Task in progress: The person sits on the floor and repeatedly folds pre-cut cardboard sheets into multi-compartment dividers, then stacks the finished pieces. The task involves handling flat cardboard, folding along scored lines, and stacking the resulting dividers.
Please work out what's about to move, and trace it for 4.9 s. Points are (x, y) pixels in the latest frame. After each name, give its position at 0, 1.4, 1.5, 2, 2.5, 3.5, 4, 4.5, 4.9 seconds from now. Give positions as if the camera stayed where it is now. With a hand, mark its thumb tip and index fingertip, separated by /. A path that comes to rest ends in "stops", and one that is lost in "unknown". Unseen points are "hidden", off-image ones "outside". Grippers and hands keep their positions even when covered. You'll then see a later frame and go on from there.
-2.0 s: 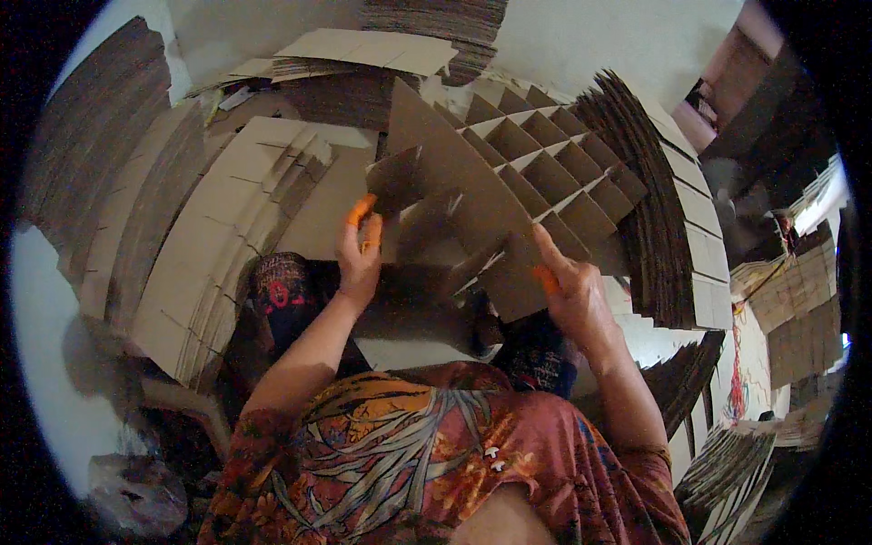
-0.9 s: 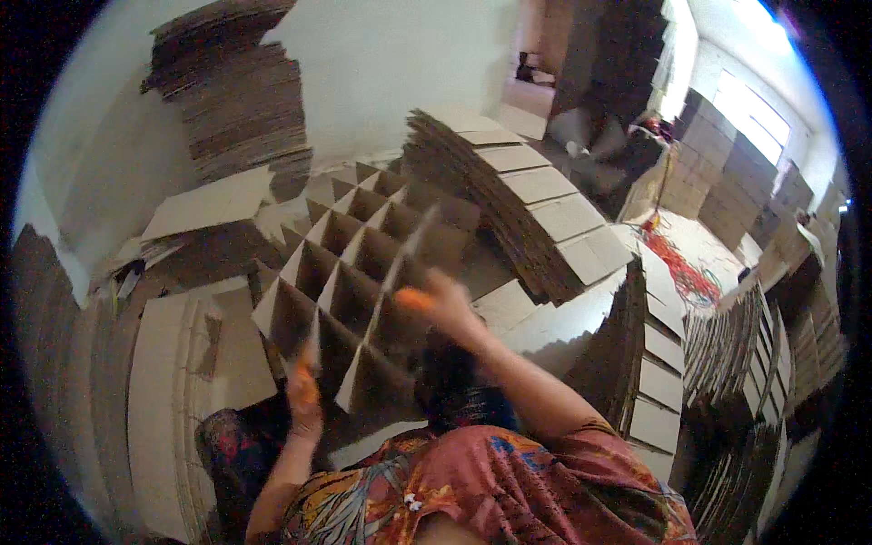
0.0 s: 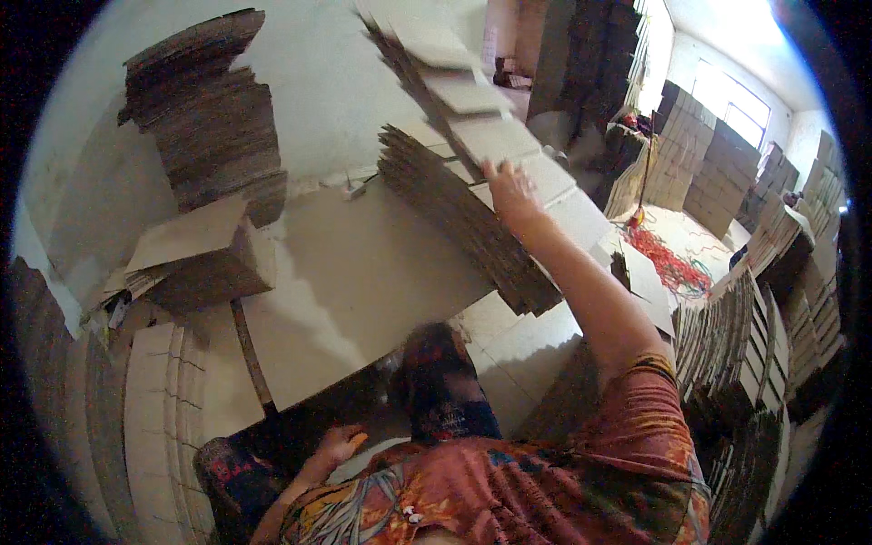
assembled cardboard grid divider: (493, 139) (508, 179) stops
short slotted cardboard strip: (188, 234) (188, 234) (188, 234) (188, 234) (188, 234) (188, 230) (315, 304) (312, 338) (288, 329)
long slotted cardboard strip: (147, 422) (147, 422) (147, 422) (147, 422) (147, 422) (147, 422) (147, 422) (142, 433) (166, 437)
left hand: (365, 436)/(362, 430) (390, 431)/(388, 426) (390, 431)/(388, 427) (387, 433)/(387, 429) (373, 445)/(375, 440) (218, 231)/(219, 228) (333, 395)/(352, 373) (169, 374)/(157, 375) (173, 367)/(171, 368)
right hand: (500, 190)/(489, 163) (389, 433)/(387, 429) (389, 432)/(387, 427) (389, 434)/(384, 427) (399, 425)/(392, 418) (391, 425)/(386, 418) (391, 361)/(377, 354) (387, 390)/(386, 388) (379, 380)/(385, 380)

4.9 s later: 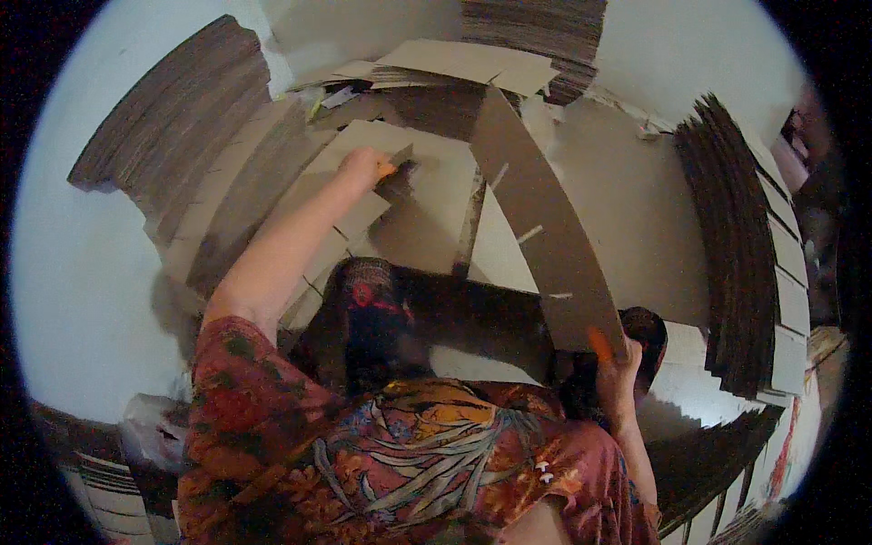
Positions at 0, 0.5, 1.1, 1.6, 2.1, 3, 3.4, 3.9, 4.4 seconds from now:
short slotted cardboard strip: (545, 218) (554, 213) (560, 220) (544, 195) (564, 206) (567, 233) (553, 233) (557, 200) (574, 221)
long slotted cardboard strip: (334, 232) (494, 322) (490, 331) (496, 343) (520, 346) (508, 350) (483, 338) (493, 349) (520, 350)
long slotted cardboard strip: hidden (335, 199) (335, 199) (374, 276) (443, 313) (487, 310) (472, 301) (494, 305) (507, 314)
long slotted cardboard strip: hidden hidden hidden hidden (331, 193) (331, 193) (331, 193) (352, 234) (428, 277)
left hand: (385, 172)/(380, 172) (541, 271)/(545, 257) (391, 185)/(380, 167) (441, 167)/(438, 167) (504, 231)/(511, 223) (519, 212)/(525, 211) (370, 178)/(351, 165) (416, 156)/(410, 158) (497, 189)/(498, 185)
right hand: (594, 333)/(594, 335) (609, 290)/(609, 285) (596, 276)/(601, 230) (621, 294)/(612, 248) (620, 293)/(614, 246) (626, 299)/(615, 256) (610, 299)/(598, 255) (624, 303)/(618, 258) (633, 311)/(629, 265)

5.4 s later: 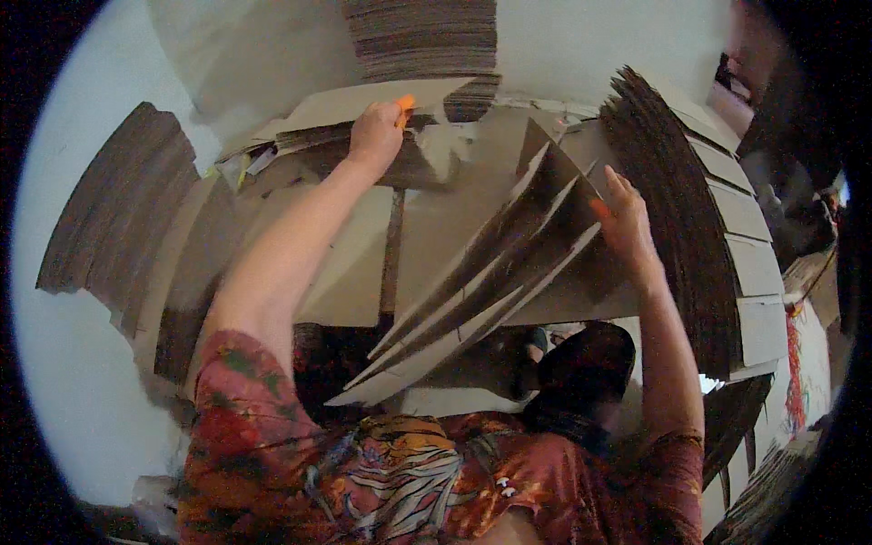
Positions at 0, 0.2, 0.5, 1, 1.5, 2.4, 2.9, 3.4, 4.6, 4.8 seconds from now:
short slotted cardboard strip: (572, 198) (579, 221) (589, 263) hidden hidden (593, 217) (594, 211) (569, 190) (550, 173) (553, 174)
long slotted cardboard strip: (470, 327) (472, 336) (472, 336) (472, 336) (472, 336) (491, 356) (493, 362) (499, 331) (492, 315) (479, 330)
long slotted cardboard strip: (470, 286) (467, 312) (467, 312) (467, 312) (467, 312) (487, 279) (459, 310) (458, 291) (456, 274) (439, 293)
long slotted cardboard strip: (456, 259) (419, 294) (419, 294) (421, 264) (406, 255) (413, 256) (413, 272) (410, 257) (401, 248) (387, 281)
short slotted cardboard strip: (375, 101) (525, 158) (618, 149) (597, 223) (592, 233) (575, 256) (575, 257) (543, 230) (513, 221) (517, 212)
short slotted cardboard strip: hidden (366, 106) (366, 106) (366, 106) (366, 106) (366, 106) (366, 106) (366, 106) (361, 92) (475, 130)
left hand: (399, 119)/(403, 114) (499, 219)/(521, 194) (443, 260)/(442, 238) (375, 270)/(383, 259) (365, 261)/(373, 252) (542, 310)/(536, 299) (453, 224)/(442, 223) (407, 153)/(391, 127) (387, 91)/(389, 89) (470, 182)/(473, 163)
right hand: (600, 191)/(605, 169) (594, 199)/(579, 188) (670, 243)/(672, 221) (645, 274)/(642, 258) (637, 285)/(638, 274) (600, 311)/(602, 297) (619, 307)/(614, 269) (598, 281)/(586, 247) (589, 243)/(594, 216) (592, 218)/(573, 207)

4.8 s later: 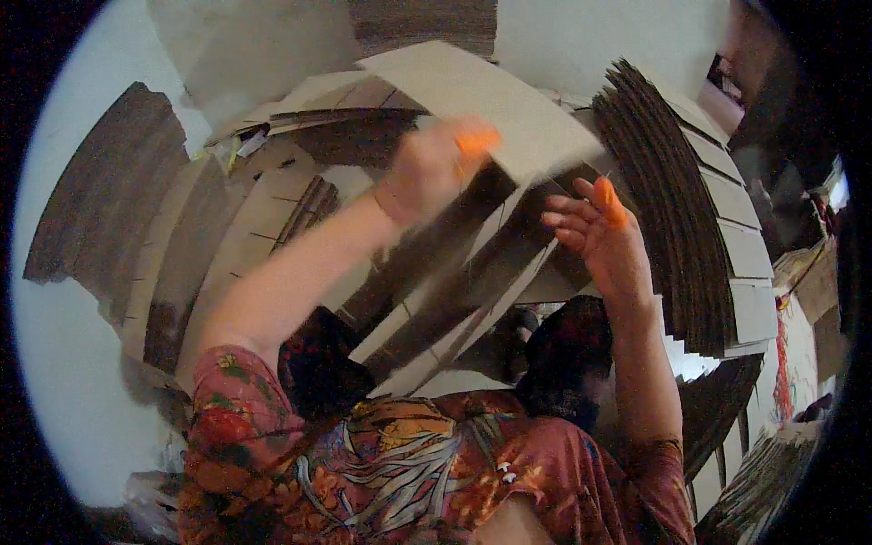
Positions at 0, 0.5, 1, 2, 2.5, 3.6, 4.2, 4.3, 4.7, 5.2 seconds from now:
short slotted cardboard strip: (557, 152) (563, 156) (568, 169) (587, 181) (592, 171) (582, 163) stops
long slotted cardboard strip: (484, 307) (477, 324) (473, 332) (495, 336) (510, 308) (503, 280) (445, 323) (445, 323) (475, 303) (483, 290)
long slotted cardboard strip: (443, 270) (438, 284) (431, 284) (432, 293) (462, 251) (466, 229) (442, 246) (442, 246) (429, 244) (439, 232)
long slotted cardboard strip: (388, 259) (383, 249) (385, 241) (405, 238) (416, 222) (415, 198) (396, 208) (392, 210) (375, 217) (381, 211)
short slotted cardboard strip: (537, 183) (540, 160) (544, 190) (558, 199) (563, 197) (558, 188) (557, 172) (557, 169) (556, 158) (557, 188)
short slotted cardboard strip: (484, 106) (526, 198) (521, 213) (527, 229) (531, 232) (522, 209) hidden hidden hidden (529, 200)
short slotted cardboard strip: (334, 91) (334, 91) (334, 91) (334, 91) (334, 91) (346, 85) (420, 134) (471, 177) (476, 202) (473, 197)
left hand: (474, 158)/(477, 140) (430, 119)/(416, 95) (437, 150)/(424, 134) (473, 251)/(470, 238) (407, 157)/(394, 131) (375, 85)/(373, 80) (447, 180)/(469, 159) (478, 244)/(500, 219) (391, 135)/(380, 113) (384, 138)/(381, 126)
right hand: (595, 195)/(575, 185) (601, 267)/(598, 254) (582, 286)/(589, 257) (604, 288)/(594, 253) (587, 273)/(580, 243) (566, 228)/(563, 207) (577, 200)/(548, 197) (594, 201)/(580, 197) (584, 270)/(591, 250) (555, 288)/(559, 269)

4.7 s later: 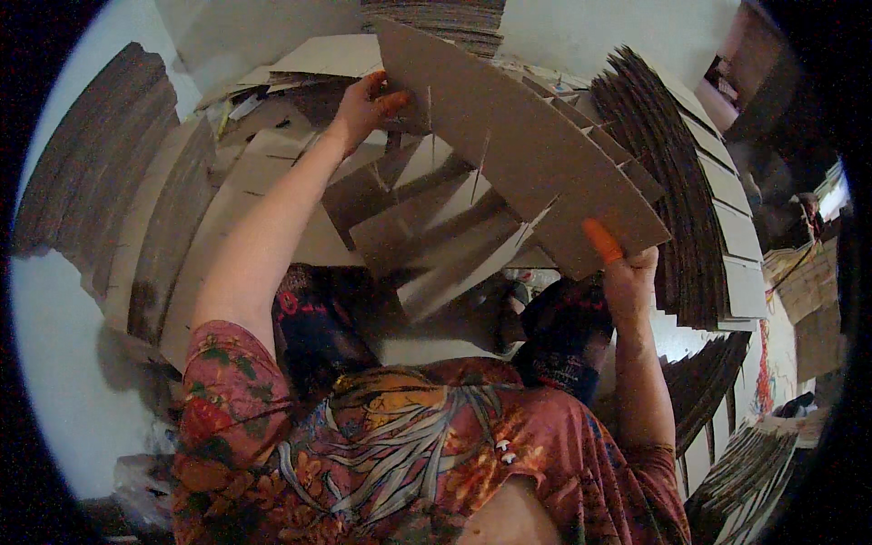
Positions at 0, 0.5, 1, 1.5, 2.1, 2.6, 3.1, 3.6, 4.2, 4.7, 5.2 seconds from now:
short slotted cardboard strip: (599, 136) (599, 135) (608, 143) (603, 142) (611, 141) (610, 141) (610, 133) (618, 145) (596, 132) (597, 130) (603, 133)
long slotted cardboard strip: (497, 252) (496, 246) (503, 248) (507, 271) (519, 266) (532, 258) (542, 220) (516, 231) (497, 239) (510, 243) (510, 247)
long slotted cardboard strip: (443, 198) (449, 190) (457, 196) (460, 208) (471, 214) (483, 195) (492, 173) (466, 185) (432, 196) (457, 188) (466, 183)
long slotted cardboard strip: (395, 163) (395, 162) (405, 162) (409, 172) (421, 169) (444, 150) (448, 140) (422, 148) (383, 160) (388, 168) (397, 170)
short slotted cardboard strip: (572, 125) (568, 156) (576, 165) (574, 161) (583, 162) (581, 164) (585, 155) (587, 156) (573, 152) (575, 154) (582, 155)
short slotted cardboard strip: hidden (540, 165) (546, 172) (543, 170) (551, 177) (547, 188) (552, 174) (542, 166) (544, 171) (546, 175) (551, 177)
short slotted cardboard strip: (511, 147) (495, 150) (499, 176) (496, 182) (504, 192) (501, 203) (514, 198) (505, 194) (507, 193) (509, 192) (516, 190)
short slotted cardboard strip: (327, 56) (327, 56) (327, 56) (327, 56) (327, 56) (327, 56) (327, 56) (470, 90) (466, 161) (432, 208) (434, 216)
left hand: (406, 92)/(395, 71) (395, 97)/(392, 86) (398, 123)/(392, 117) (437, 213)/(436, 199) (457, 220)/(451, 213) (428, 175)/(433, 148) (390, 103)/(375, 67) (453, 163)/(469, 135) (370, 93)/(353, 67) (350, 143)/(343, 130) (420, 234)/(436, 199)
right hand: (596, 231)/(603, 213) (563, 250)/(567, 233) (554, 252)/(561, 231) (578, 262)/(577, 211) (581, 270)/(573, 226) (574, 276)/(561, 233) (571, 249)/(564, 214) (564, 196)/(557, 177) (561, 251)/(565, 227) (533, 271)/(546, 232) (541, 280)/(527, 233)

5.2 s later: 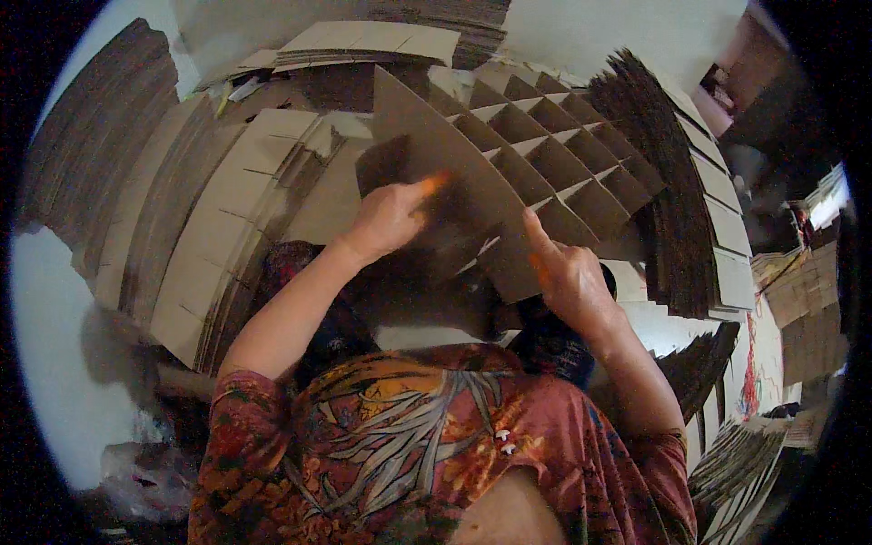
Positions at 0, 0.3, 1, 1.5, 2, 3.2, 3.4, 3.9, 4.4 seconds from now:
long slotted cardboard strip: (511, 229) (538, 220) hidden hidden hidden hidden hidden hidden hidden
long slotted cardboard strip: (470, 166) (490, 167) hidden hidden hidden hidden hidden hidden hidden
long slotted cardboard strip: (409, 147) (449, 131) hidden hidden hidden hidden hidden hidden hidden
short slotted cardboard strip: (456, 184) (467, 210) hidden hidden hidden hidden hidden hidden hidden
assembled cardboard grid divider: hidden hidden (540, 193) (636, 135) (726, 176) (720, 201) stops
stack of short slotted cardboard strips: (347, 76) (347, 76) hidden hidden hidden (365, 88) (367, 86) (371, 73) (410, 83)
short slotted cardboard strip: (368, 40) (368, 40) (368, 40) (368, 40) (368, 40) (369, 51) (370, 52) (376, 50) (347, 52)
left hand: (423, 214)/(440, 181) (407, 182)/(407, 151) (433, 215)/(445, 201) (442, 270)/(448, 264) (461, 306)/(468, 298) (300, 98)/(301, 95) (298, 94)/(300, 92) (327, 128)/(321, 115) (355, 68)/(362, 56)
right hand: (542, 259)/(529, 214) (543, 269)/(525, 224) (528, 217)/(569, 196) (630, 212)/(633, 176) (711, 227)/(713, 209) (444, 126)/(457, 110) (432, 127)/(447, 108) (418, 171)/(426, 145) (462, 279)/(465, 253)

